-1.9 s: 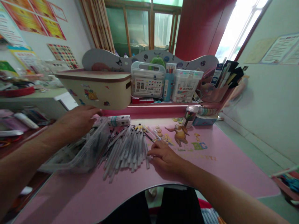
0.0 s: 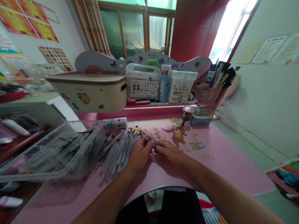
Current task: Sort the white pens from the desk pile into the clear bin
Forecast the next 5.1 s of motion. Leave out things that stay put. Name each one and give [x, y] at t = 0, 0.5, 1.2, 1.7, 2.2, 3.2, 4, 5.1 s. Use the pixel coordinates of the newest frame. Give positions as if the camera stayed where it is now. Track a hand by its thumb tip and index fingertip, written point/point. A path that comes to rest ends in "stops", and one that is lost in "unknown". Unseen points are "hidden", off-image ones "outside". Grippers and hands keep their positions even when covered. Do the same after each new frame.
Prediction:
translucent white pen: [153, 144] [152, 144] [148, 140] [146, 140] [148, 155] [144, 139] [144, 139] [142, 138]
left hand: [156, 140]/[155, 141] [157, 141]/[156, 144] [154, 138]/[153, 141] [152, 135]/[146, 130] [159, 146]/[158, 143] [151, 135]/[153, 138] stops
right hand: [154, 149]/[154, 151] [156, 148]/[159, 155] [155, 149]/[149, 149] [158, 143]/[156, 145] [161, 139]/[164, 145] [159, 138]/[163, 142] [160, 142]/[162, 141] [164, 146]/[164, 141]

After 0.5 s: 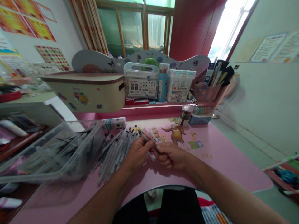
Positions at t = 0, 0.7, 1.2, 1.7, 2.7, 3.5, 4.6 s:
translucent white pen: [151, 143] [147, 139] [145, 139] [147, 155] [142, 138] [143, 139] [140, 138]
left hand: [155, 140]/[154, 143] [153, 138]/[151, 140] [150, 135]/[144, 130] [157, 145]/[157, 142] [149, 135]/[151, 137] stops
right hand: [155, 147]/[157, 155] [153, 149]/[148, 149] [157, 143]/[155, 145] [159, 138]/[163, 145] [157, 138]/[162, 141] [158, 141]/[161, 141] [163, 145]/[163, 140]

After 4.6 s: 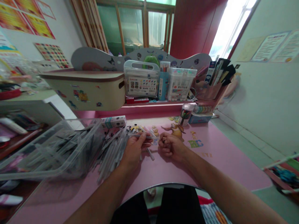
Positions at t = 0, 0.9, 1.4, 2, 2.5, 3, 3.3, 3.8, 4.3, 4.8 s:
translucent white pen: [140, 136] [144, 140] [150, 153] [150, 153] [104, 122] [79, 105] [82, 120] hidden hidden hidden
translucent white pen: [149, 153] [149, 153] [149, 153] [149, 153] [149, 153] [150, 148] [150, 148] [150, 143] [150, 134] [149, 136]
left hand: [147, 132]/[149, 136] [147, 132]/[148, 137] [154, 141]/[157, 138] [151, 139]/[154, 138] [120, 129]/[120, 125] [86, 115]/[84, 113] [89, 121]/[85, 123] [104, 126]/[108, 121] [156, 135]/[153, 131] [155, 137]/[154, 136]
right hand: [163, 144]/[163, 139] [157, 144]/[157, 143] [162, 140]/[160, 134] [164, 136]/[159, 130] [150, 156]/[149, 156] [156, 153]/[151, 150] [157, 154]/[151, 150] [157, 150]/[151, 143] [158, 146]/[156, 141] [155, 145]/[158, 150]

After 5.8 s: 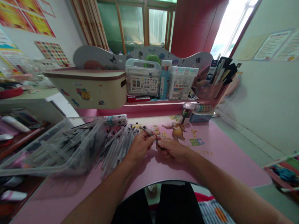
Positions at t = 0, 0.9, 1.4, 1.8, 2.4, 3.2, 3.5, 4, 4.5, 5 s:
translucent white pen: [151, 134] [148, 147] [148, 134] [145, 134] [145, 134] [145, 134] [141, 131] [128, 128] [144, 133] [150, 144]
left hand: [158, 136]/[158, 135] [158, 140]/[158, 139] [153, 132]/[156, 132] [151, 131]/[154, 133] [151, 131]/[153, 133] [152, 132]/[154, 134] [146, 129]/[150, 131] [129, 123]/[135, 125] [156, 132]/[153, 132] [152, 137]/[153, 136]
right hand: [156, 142]/[161, 150] [161, 131]/[167, 139] [162, 130]/[167, 138] [162, 132]/[163, 137] [160, 134]/[164, 140] [162, 130]/[161, 139] [163, 140]/[165, 136] [161, 136]/[166, 139] [157, 141]/[161, 142] [167, 138]/[165, 131]

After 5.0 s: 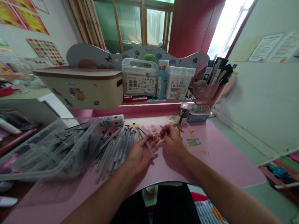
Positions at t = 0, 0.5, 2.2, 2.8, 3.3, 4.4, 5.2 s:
left hand: [149, 137]/[151, 136] [151, 139]/[154, 136] [65, 129]/[65, 121] [138, 153]/[137, 151] [144, 156]/[143, 154] unknown
right hand: [165, 139]/[163, 132] [157, 148]/[148, 135] [163, 137]/[160, 130] [161, 140]/[157, 137] [161, 141]/[156, 138] [153, 143]/[149, 134] [152, 146]/[148, 140]

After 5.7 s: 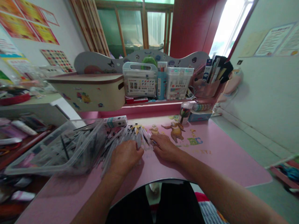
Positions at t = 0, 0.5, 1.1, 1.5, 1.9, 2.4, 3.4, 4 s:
translucent white pen: [154, 141] [161, 124] [151, 135] [149, 132] [149, 133] [151, 134] [150, 133] [149, 132]
left hand: [140, 147]/[137, 153] [161, 138]/[163, 142] [156, 133]/[156, 133] [155, 132]/[155, 133] [155, 133]/[155, 134] [156, 134]/[157, 135] [155, 132]/[155, 132] [155, 133]/[155, 132]
right hand: [154, 147]/[150, 142] [156, 134]/[154, 135] [156, 141]/[157, 145] [154, 138]/[155, 146] [153, 141]/[149, 136] [157, 140]/[160, 148] [155, 140]/[154, 146] [153, 141]/[155, 148]

